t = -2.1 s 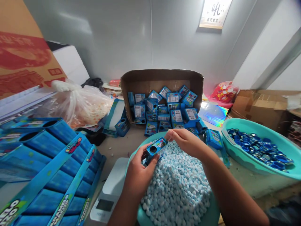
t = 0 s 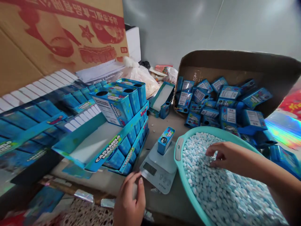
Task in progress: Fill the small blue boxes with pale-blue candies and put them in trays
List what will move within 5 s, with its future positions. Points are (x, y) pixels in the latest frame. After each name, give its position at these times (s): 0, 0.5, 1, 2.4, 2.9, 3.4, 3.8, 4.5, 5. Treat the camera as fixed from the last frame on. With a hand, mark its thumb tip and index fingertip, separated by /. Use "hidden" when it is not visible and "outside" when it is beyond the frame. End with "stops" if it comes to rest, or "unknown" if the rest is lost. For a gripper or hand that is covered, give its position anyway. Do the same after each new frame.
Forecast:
small blue candy box: (166, 140) (166, 140) (183, 130) (157, 142) (159, 144) (161, 147) stops
left hand: (141, 181)/(142, 174) (160, 165)/(160, 153) (180, 139)/(192, 125) (160, 144)/(156, 137) unknown
right hand: (212, 163)/(208, 160) (199, 135)/(198, 139) (210, 124)/(195, 131) (187, 126)/(186, 125) (180, 129)/(183, 126) (177, 137)/(183, 134) (190, 128)/(190, 130) (153, 136)/(150, 131) (151, 131)/(150, 127)

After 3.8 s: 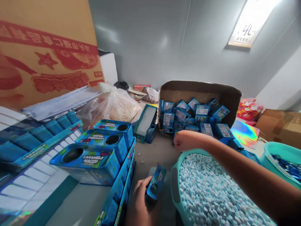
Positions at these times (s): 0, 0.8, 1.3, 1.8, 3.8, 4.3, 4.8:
small blue candy box: (156, 184) (156, 181) (156, 181) (156, 181) (156, 180) (161, 180) (175, 176)
left hand: (156, 189)/(153, 178) (156, 189)/(153, 174) (161, 192)/(151, 173) (164, 195)/(148, 173) unknown
right hand: (182, 153)/(182, 156) (142, 168)/(138, 161) (139, 161)/(138, 155) (140, 157)/(141, 155) (229, 182)/(227, 178) (233, 184)/(228, 185) (232, 180)/(229, 185)

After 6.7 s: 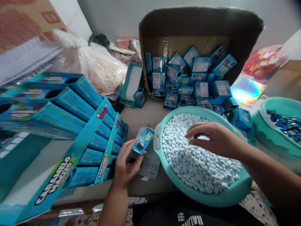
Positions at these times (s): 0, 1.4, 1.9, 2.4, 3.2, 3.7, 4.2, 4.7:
left hand: (143, 152)/(140, 140) (121, 203)/(125, 199) (120, 200)/(120, 201) (118, 201)/(120, 203) (121, 199)/(123, 198) (146, 151)/(118, 137) (127, 141)/(130, 128) (156, 155)/(140, 126)
right hand: (188, 141)/(185, 140) (198, 152)/(191, 147) (189, 138)/(195, 142) unknown

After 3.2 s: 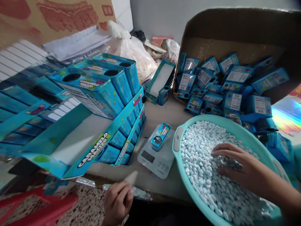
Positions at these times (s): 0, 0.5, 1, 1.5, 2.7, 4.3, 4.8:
small blue candy box: (160, 136) (160, 136) (160, 136) (165, 144) hidden hidden outside
left hand: (129, 188)/(131, 188) (166, 149)/(148, 128) (152, 134)/(154, 122) (175, 157)/(166, 123) unknown
right hand: (216, 167)/(210, 157) (215, 167)/(212, 157) (219, 164)/(216, 161) (218, 163)/(212, 150) (228, 160)/(217, 149) (92, 53)/(91, 74) (78, 93)/(74, 73)

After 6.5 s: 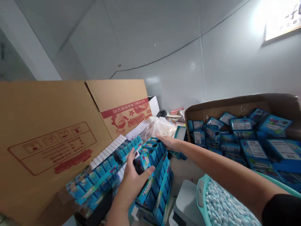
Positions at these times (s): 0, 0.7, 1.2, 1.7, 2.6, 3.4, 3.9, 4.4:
small blue candy box: (143, 163) (145, 161) (147, 160) (149, 160) hidden hidden hidden hidden
small blue candy box: (183, 156) (183, 156) (184, 152) (200, 165) (225, 171) (228, 175) (225, 174) (231, 180)
handful of pale-blue candies: hidden hidden hidden hidden hidden (252, 203) (261, 198) (246, 159)
left hand: (151, 167)/(136, 149) (154, 164)/(142, 160) unknown
right hand: (157, 134)/(153, 142) (156, 135)/(156, 141) (177, 151)/(177, 149) (204, 162)/(185, 142) outside/(240, 194) (254, 224)/(240, 201) (252, 209)/(249, 198) (234, 157)/(242, 155)

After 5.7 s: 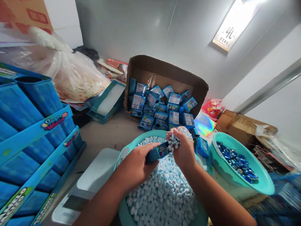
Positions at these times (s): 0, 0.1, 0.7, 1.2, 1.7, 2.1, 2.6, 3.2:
small blue candy box: (158, 153) (157, 153) (159, 152) (158, 151) (158, 152) (157, 149) (153, 147) (154, 148)
left hand: (156, 161)/(163, 144) (156, 161)/(162, 144) (158, 160)/(163, 143) (157, 158)/(162, 142) (155, 157)/(156, 147) (156, 154)/(153, 145) stops
right hand: (175, 130)/(178, 133) (174, 130)/(178, 133) (171, 130)/(174, 132) (172, 131)/(174, 129) (169, 131)/(173, 123) (186, 130)/(165, 125) (165, 138)/(163, 139) (165, 134)/(163, 132)

